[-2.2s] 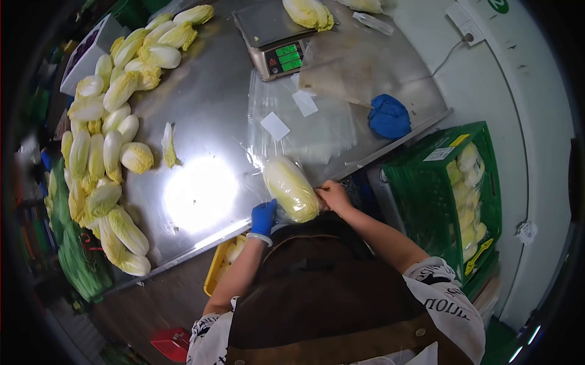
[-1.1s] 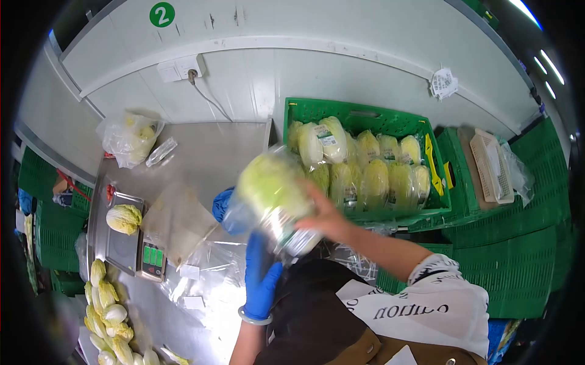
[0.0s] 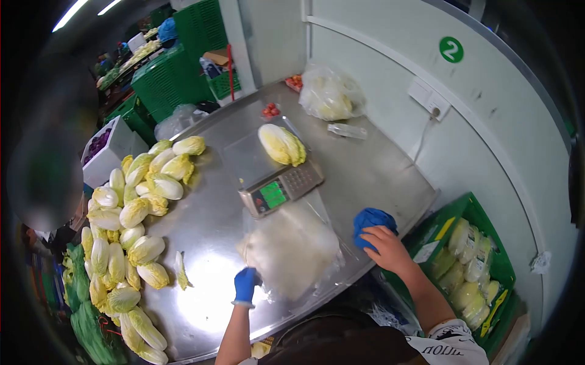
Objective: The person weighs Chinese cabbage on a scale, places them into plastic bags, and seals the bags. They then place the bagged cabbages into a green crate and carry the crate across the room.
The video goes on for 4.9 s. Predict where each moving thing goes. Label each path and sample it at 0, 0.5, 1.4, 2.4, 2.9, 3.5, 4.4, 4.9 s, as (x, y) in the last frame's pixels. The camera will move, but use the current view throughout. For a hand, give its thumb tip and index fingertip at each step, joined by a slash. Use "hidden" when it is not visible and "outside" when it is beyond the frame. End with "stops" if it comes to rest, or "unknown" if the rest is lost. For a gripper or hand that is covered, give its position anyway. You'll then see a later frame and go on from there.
Chinese cabbage: (282, 145) (278, 144) (281, 272) (335, 306) (325, 309) (289, 315) (263, 315) (278, 314)
translucent plastic wrapping sheet: (290, 249) (282, 267) (291, 266) (338, 304) (323, 299) (293, 303) (299, 219) (313, 243)
clear plastic bag: hidden hidden hidden (280, 272) (286, 277) (285, 307) (266, 316) (285, 327)
left hand: (255, 268)/(259, 275) (251, 285)/(250, 288) (250, 282)/(255, 277) (284, 289)/(285, 288) (316, 295)/(317, 290) (280, 328)/(292, 321) (241, 321)/(253, 326) (271, 348)/(281, 347)
right hand: (367, 250)/(363, 236) (277, 151)/(284, 126) (306, 254)/(310, 241) (336, 300)/(333, 293) (316, 292)/(315, 288) (295, 321)/(296, 297) (299, 295)/(286, 286) (322, 323)/(316, 322)

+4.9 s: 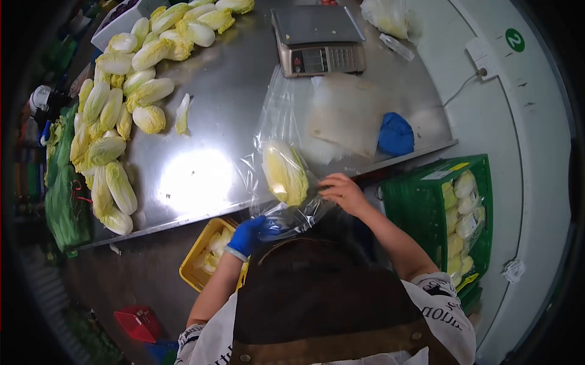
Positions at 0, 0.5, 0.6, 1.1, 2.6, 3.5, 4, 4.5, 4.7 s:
Chinese cabbage: (285, 172) (290, 182) (289, 184) (288, 181) (276, 179) (481, 216) (467, 246) hidden hidden
translucent plastic wrapping sheet: (346, 114) (346, 114) (346, 114) (346, 114) (346, 114) (346, 114) (346, 114) (332, 120) (312, 110)
clear plastic bag: (287, 190) (296, 201) (295, 203) (295, 201) (274, 183) (477, 214) (467, 246) hidden hidden
left hand: (261, 216)/(272, 218) (274, 238)/(278, 229) (276, 240)/(279, 229) (268, 233)/(272, 225) (254, 201)/(254, 201) (439, 209)/(446, 181) (357, 189)/(359, 191) (276, 179)/(277, 179) (181, 176)/(174, 176)
right hand: (329, 197)/(324, 194) (286, 257)/(286, 252) (295, 258)/(296, 253) (301, 256)/(302, 250) (287, 204)/(274, 194) (474, 238)/(475, 231) (471, 255)/(471, 253) (355, 156)/(352, 146) (312, 142)/(315, 138)

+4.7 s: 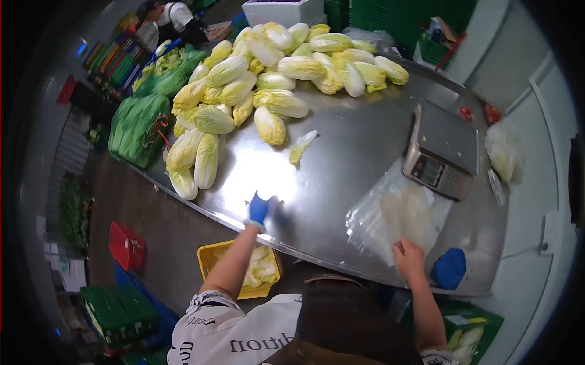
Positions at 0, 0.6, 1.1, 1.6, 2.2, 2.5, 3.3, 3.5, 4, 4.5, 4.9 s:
translucent plastic wrapping sheet: (408, 219) (386, 219) (386, 219) (386, 219) (386, 219) (386, 219) (386, 219) (386, 219) (391, 227) (390, 226) (422, 258)
long Chinese cabbage: (207, 162) (222, 165) (364, 140) (452, 146) stops
small Chinese cabbage: (272, 98) (272, 98) (272, 98) (275, 97) (405, 159) (395, 179) (376, 186) (394, 206) (399, 221) (391, 219) (423, 248)
small Chinese cabbage: (227, 71) (227, 71) (227, 71) (227, 71) (227, 71) (227, 71) (238, 42) (279, 109) (377, 228) (377, 231) (403, 261)
left hand: (267, 196)/(260, 191) (224, 179)/(220, 172) (314, 141)/(319, 134) (298, 111)/(296, 100) (394, 143)/(393, 139) (296, 99)/(282, 84) (246, 42)/(242, 35) (276, 80)/(284, 86) (383, 213)/(374, 204) (377, 215)/(373, 222) (403, 257)/(404, 258)
right hand: (393, 251)/(397, 248) (319, 215)/(312, 200) (383, 155)/(382, 123) (461, 142)/(467, 148) (400, 167)/(406, 157) (396, 191)/(399, 179) (375, 195)/(379, 191) (392, 211)/(400, 206) (397, 231)/(414, 221) (388, 226)/(408, 217) (422, 279)/(433, 248)

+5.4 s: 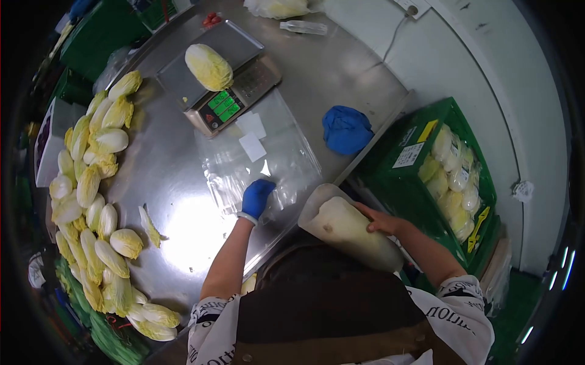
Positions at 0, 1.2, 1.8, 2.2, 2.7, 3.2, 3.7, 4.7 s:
translucent plastic wrapping sheet: (347, 228) (340, 229) (262, 175) (260, 219) (266, 230) (305, 175) (300, 143) (293, 104)
small Chinese cabbage: (352, 222) (337, 212) (258, 167) (249, 215) (230, 256) (230, 250) (231, 246) (266, 241)
small Chinese cabbage: (346, 235) (344, 236) (227, 196) (224, 236) (211, 271) (210, 267) (209, 280) (251, 269)
clear plastic bag: (256, 172) (268, 188) (186, 200) (196, 243) (188, 305) (206, 297) (201, 305) (276, 281)
left hand: (273, 190)/(274, 187) (326, 218)/(330, 210) (229, 188)/(230, 170) (235, 250)/(243, 235) (204, 280)/(222, 282) (210, 268)/(223, 269) (200, 272)/(214, 267) (277, 292)/(282, 288)
right hand: (369, 232)/(345, 206) (337, 216)/(323, 200) (293, 187)/(282, 146) (281, 215)/(268, 205) (242, 241)/(232, 234) (298, 320)/(298, 306) (248, 225)/(238, 218) (328, 293)/(327, 290)

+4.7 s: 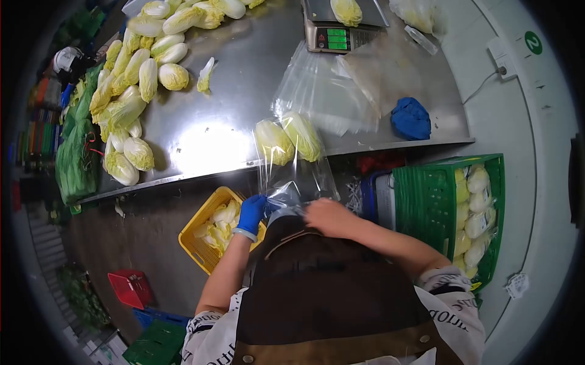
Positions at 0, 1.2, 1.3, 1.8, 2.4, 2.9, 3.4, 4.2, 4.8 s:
translucent plastic wrapping sheet: (388, 73) (388, 73) (388, 73) (388, 73) (388, 73) (388, 73) (388, 73) (313, 109) (318, 110)
long Chinese cabbage: (346, 10) (346, 10) (346, 10) (346, 10) (346, 10) (346, 10) (346, 10) (346, 8) (310, 107)
small Chinese cabbage: (302, 136) (302, 149) (297, 141) (341, 140) (488, 267) hidden hidden hidden hidden
small Chinese cabbage: (273, 142) (273, 144) (280, 135) (353, 122) (498, 260) (491, 269) (509, 244) hidden hidden
clear plastic bag: (291, 160) (287, 145) (290, 136) (360, 129) (498, 264) (491, 270) (509, 244) hidden hidden
left hand: (265, 199)/(271, 200) (251, 156)/(260, 165) (251, 153)/(263, 160) (275, 111)/(285, 108) (465, 255)/(474, 246) (442, 212)/(442, 213) (361, 140)/(364, 144) (287, 99)/(282, 96) (286, 99)/(283, 96)
right hand: (316, 224)/(317, 220) (327, 134)/(329, 138) (303, 155)/(301, 138) (345, 128)/(344, 115) (480, 281)/(478, 271) (478, 271)/(486, 276) (430, 149)/(443, 130) (341, 16)/(359, 4) (307, 121)/(327, 104)

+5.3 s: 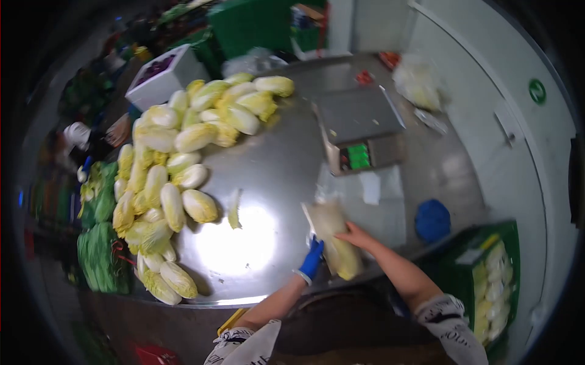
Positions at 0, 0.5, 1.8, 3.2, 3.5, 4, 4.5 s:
translucent plastic wrapping sheet: (333, 237) (403, 245) (384, 252) (436, 181) (410, 188) stops
long Chinese cabbage: (338, 248) (409, 253) (391, 266) (342, 267) (325, 278) (324, 290) (320, 290)
clear plastic bag: hidden (353, 215) (400, 241) (340, 279) (326, 289) (331, 301) (323, 295)
stack of clear plastic bags: (364, 201) (364, 201) (364, 201) (364, 201) (364, 201) (361, 216) (372, 241)
left hand: (322, 242)/(316, 236) (372, 235)/(374, 227) (392, 245)/(384, 233) (322, 284)/(326, 290) (301, 297)/(307, 304) (302, 308)/(306, 316) (302, 300)/(305, 301)
right hand: (336, 235)/(344, 223) (420, 241)/(410, 242) (404, 247)/(399, 240) (458, 266)/(459, 260) (359, 258)/(355, 241) (368, 220)/(367, 218) (341, 294)/(335, 281)

